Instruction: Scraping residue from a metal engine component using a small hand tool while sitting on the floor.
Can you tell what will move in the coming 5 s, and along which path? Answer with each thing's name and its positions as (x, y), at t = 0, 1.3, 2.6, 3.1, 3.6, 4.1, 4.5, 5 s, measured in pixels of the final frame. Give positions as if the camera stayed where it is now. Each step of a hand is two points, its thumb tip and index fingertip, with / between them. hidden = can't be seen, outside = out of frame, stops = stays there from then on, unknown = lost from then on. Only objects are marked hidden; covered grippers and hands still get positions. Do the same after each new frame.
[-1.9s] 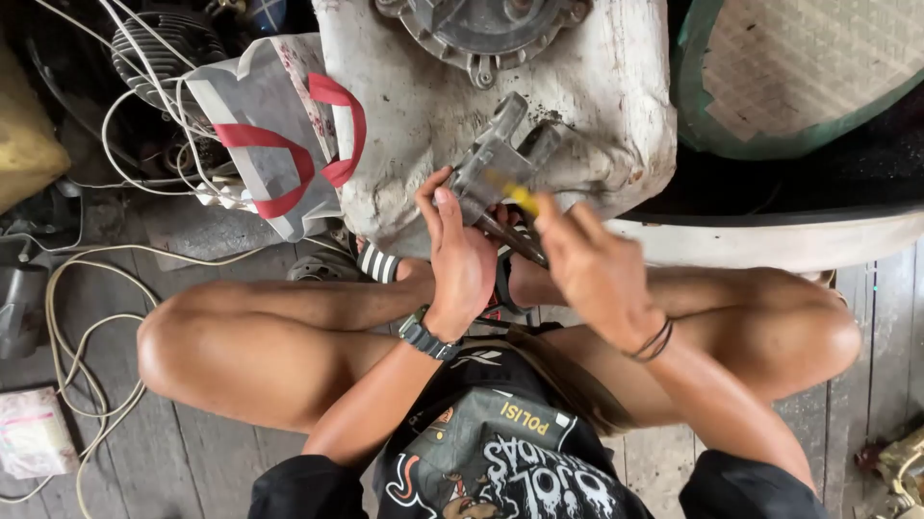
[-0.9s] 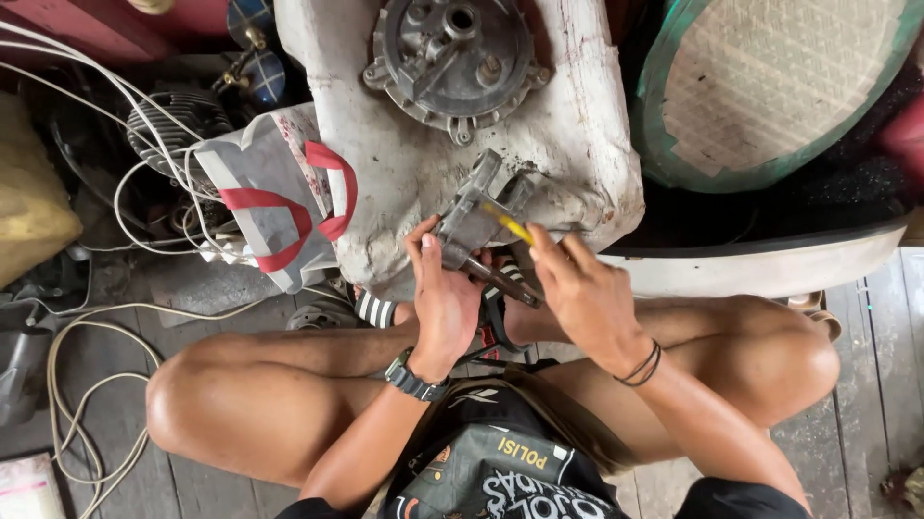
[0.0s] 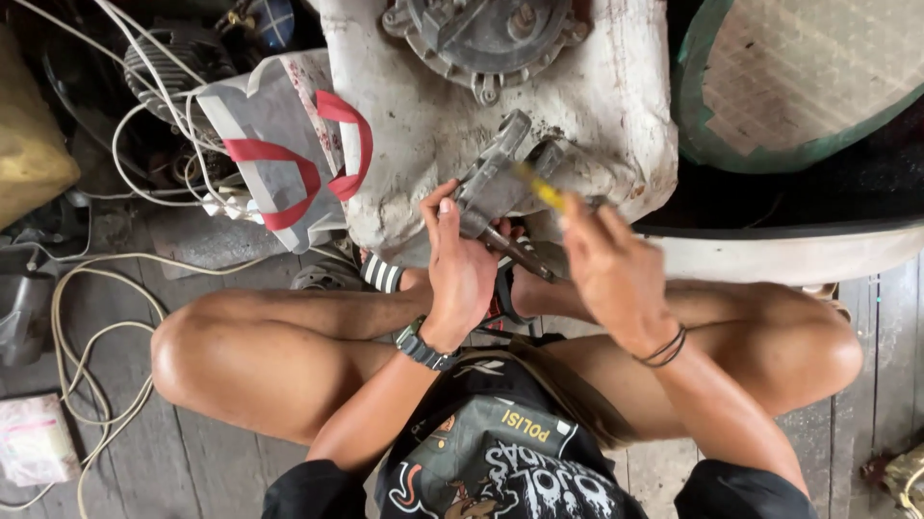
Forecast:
yellow-handled wire brush: (575, 213) (539, 250) (561, 230) (572, 215) (573, 218) (563, 222) (588, 189) (589, 184)
right hand: (574, 224)/(561, 192) (539, 254)/(527, 225) (555, 235)/(547, 205) (568, 219)/(559, 188) (569, 222)/(557, 190) (557, 226)/(548, 200) (566, 182)/(582, 188) (555, 194)/(589, 184)

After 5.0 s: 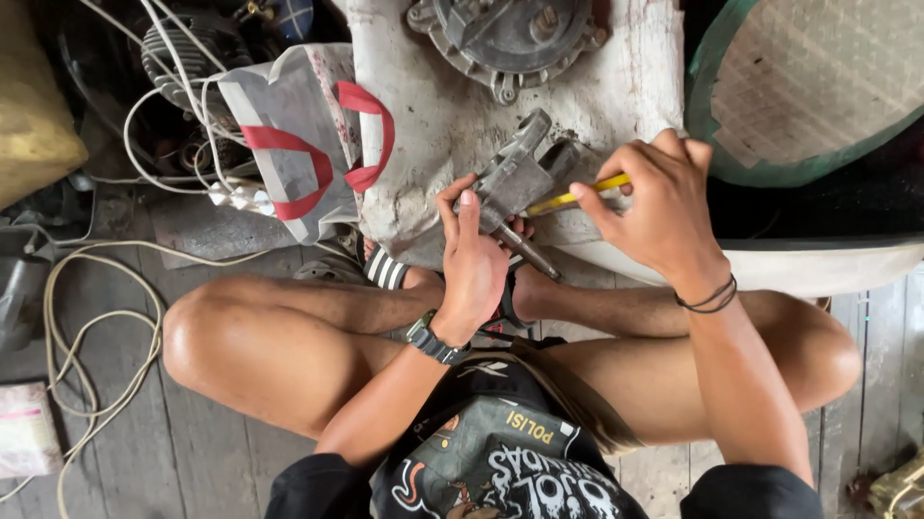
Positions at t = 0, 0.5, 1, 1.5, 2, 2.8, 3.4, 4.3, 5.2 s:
yellow-handled wire brush: (606, 185) (607, 174) (593, 184) (570, 196) (600, 178) (609, 171) (577, 194) (564, 185) (597, 122)
right hand: (572, 193)/(606, 185) (555, 185)/(607, 173) (541, 193)/(594, 187) (518, 206)/(566, 192) (542, 189)/(578, 179) (544, 184)/(586, 174) (514, 208)/(556, 192) (500, 199)/(547, 184) (532, 142)/(581, 128)

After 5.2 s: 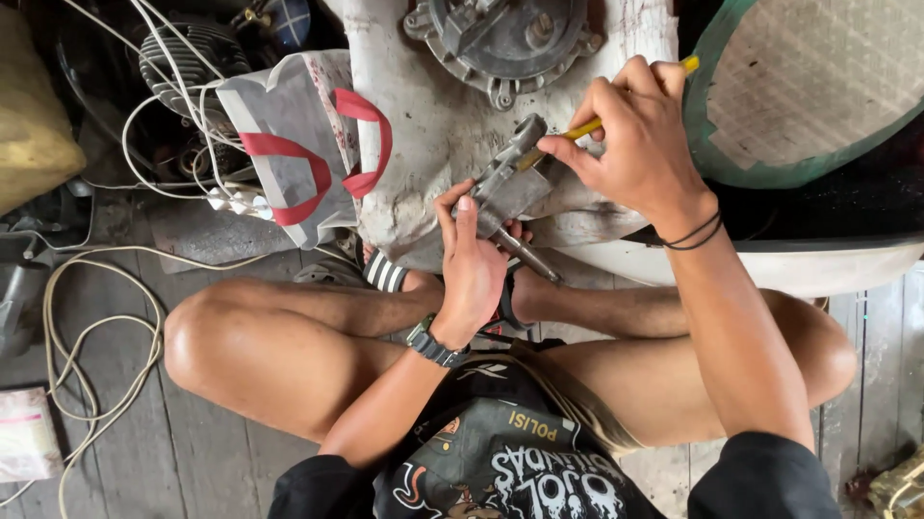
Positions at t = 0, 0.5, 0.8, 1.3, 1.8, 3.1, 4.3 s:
yellow-handled wire brush: (596, 124) (578, 145) (595, 132) (577, 147) (562, 182) (606, 165) (567, 257)
right hand: (532, 144)/(581, 130) (518, 172)/(564, 148) (528, 164)/(576, 139) (515, 174)/(563, 150) (503, 211)/(546, 185) (539, 183)/(580, 165) (522, 240)/(532, 242)

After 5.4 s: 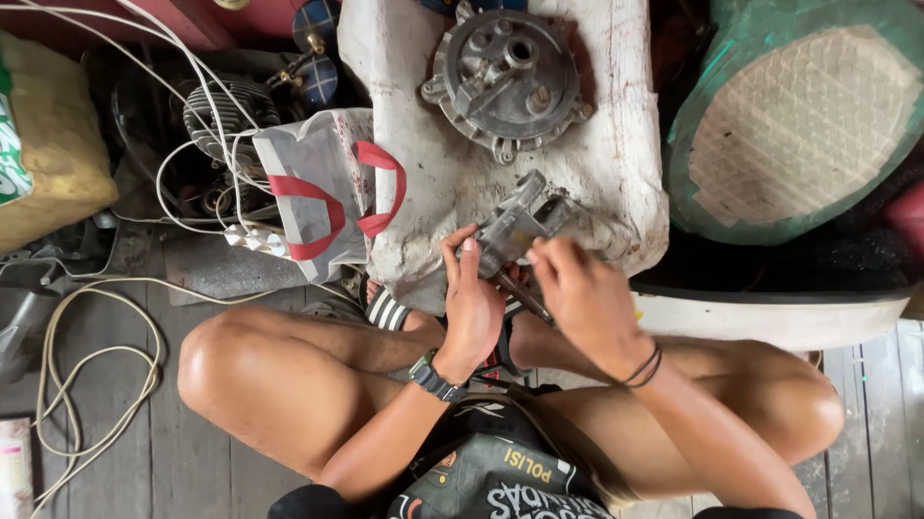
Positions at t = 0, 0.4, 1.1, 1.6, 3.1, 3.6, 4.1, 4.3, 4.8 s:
yellow-handled wire brush: (575, 281) (573, 283) (586, 267) (592, 269) (577, 280) (586, 270) (574, 288) (567, 292) (577, 282)
right hand: (533, 253)/(542, 254) (525, 261)/(535, 260) (542, 247)/(553, 246) (587, 280)/(576, 240) (577, 289)/(558, 254) (587, 280)/(565, 245) (573, 294)/(554, 259) (567, 300)/(545, 265) (579, 289)/(559, 254)

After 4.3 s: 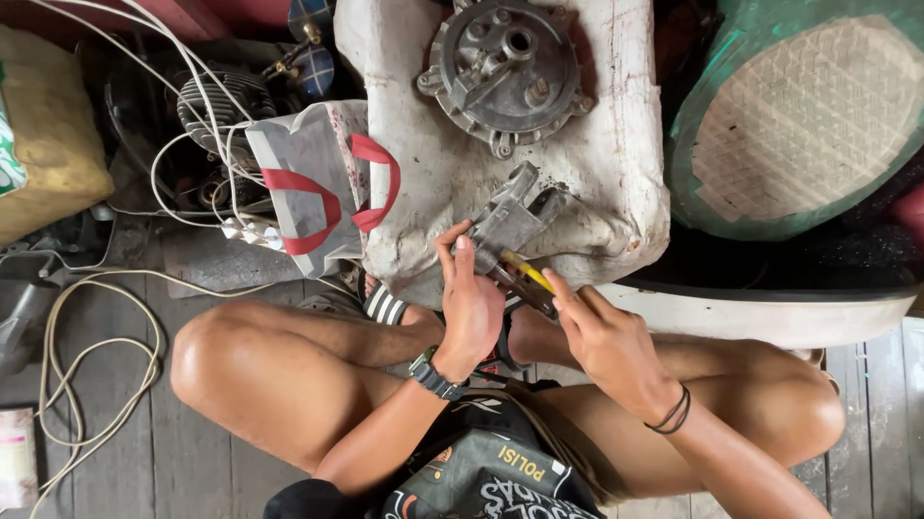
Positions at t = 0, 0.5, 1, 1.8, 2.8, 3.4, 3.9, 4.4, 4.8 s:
yellow-handled wire brush: (563, 293) (574, 283) (569, 290) (565, 289) (582, 274) (587, 269) (574, 284) (568, 289) (583, 281)
right hand: (563, 301)/(541, 265) (575, 290)/(556, 254) (571, 298)/(552, 263) (565, 296)/(543, 263) (581, 279)/(562, 245) (587, 278)/(569, 242) (572, 290)/(554, 257) (568, 295)/(548, 262) (578, 286)/(562, 253)

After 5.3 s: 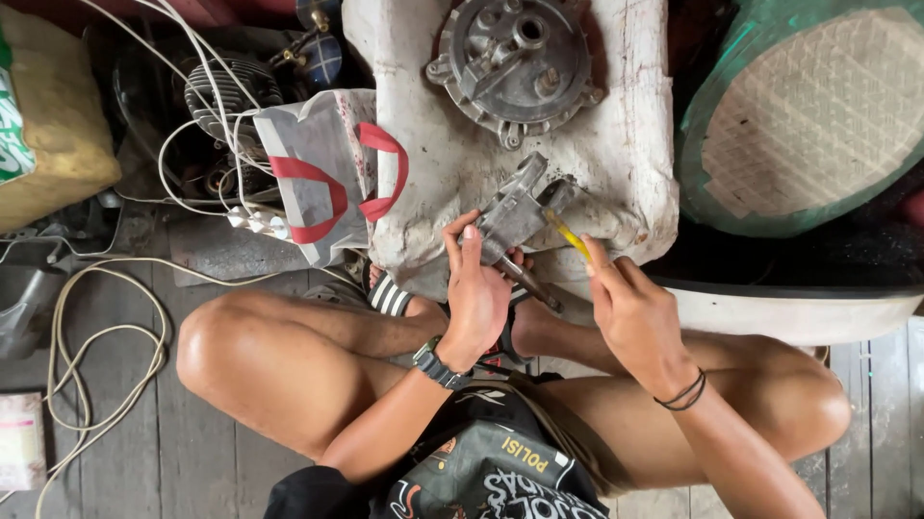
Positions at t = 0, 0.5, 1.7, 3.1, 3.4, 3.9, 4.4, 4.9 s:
yellow-handled wire brush: (598, 264) (587, 273) (583, 274) (577, 267) (562, 269) (579, 261) (587, 254) (557, 284)
right hand: (599, 268)/(579, 235) (585, 279)/(568, 242) (582, 282)/(565, 248) (576, 273)/(560, 239) (567, 280)/(548, 243) (578, 267)/(563, 235) (588, 263)/(568, 226) (559, 291)/(538, 253)

